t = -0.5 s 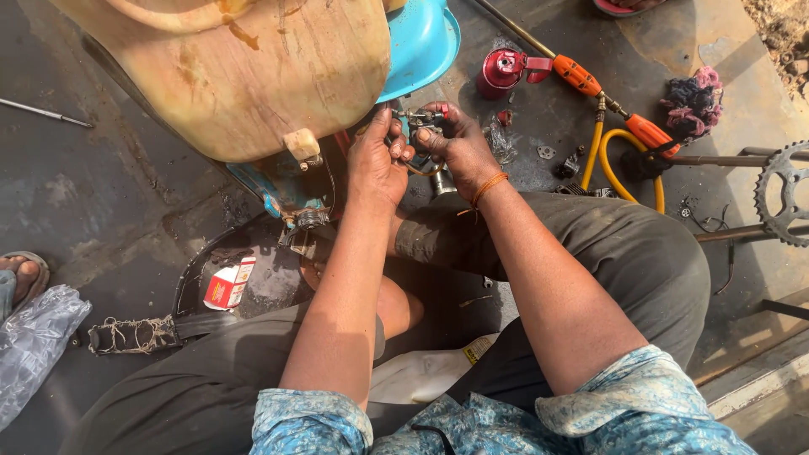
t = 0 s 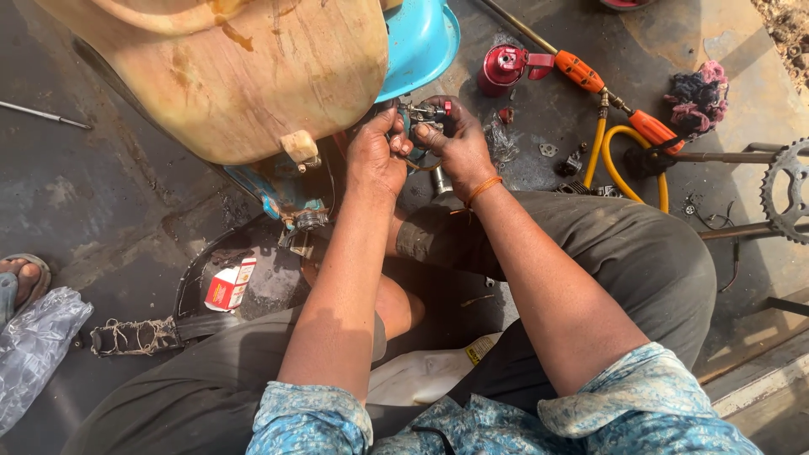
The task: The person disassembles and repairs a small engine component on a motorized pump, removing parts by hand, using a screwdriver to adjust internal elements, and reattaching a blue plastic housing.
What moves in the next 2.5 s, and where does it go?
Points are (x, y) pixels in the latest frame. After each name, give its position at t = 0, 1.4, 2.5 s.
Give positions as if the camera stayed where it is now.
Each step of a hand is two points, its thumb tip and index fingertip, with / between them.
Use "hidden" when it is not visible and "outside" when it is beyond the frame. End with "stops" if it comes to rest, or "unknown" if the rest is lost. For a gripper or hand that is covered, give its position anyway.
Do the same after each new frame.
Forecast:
small metal carburetor with red lever: (426, 115) (405, 124) (408, 101)
left hand: (390, 106)/(391, 107) (406, 109)/(386, 106) (403, 95)/(399, 101)
right hand: (413, 125)/(421, 103) (560, 123)/(585, 53) (518, 361)/(516, 353)

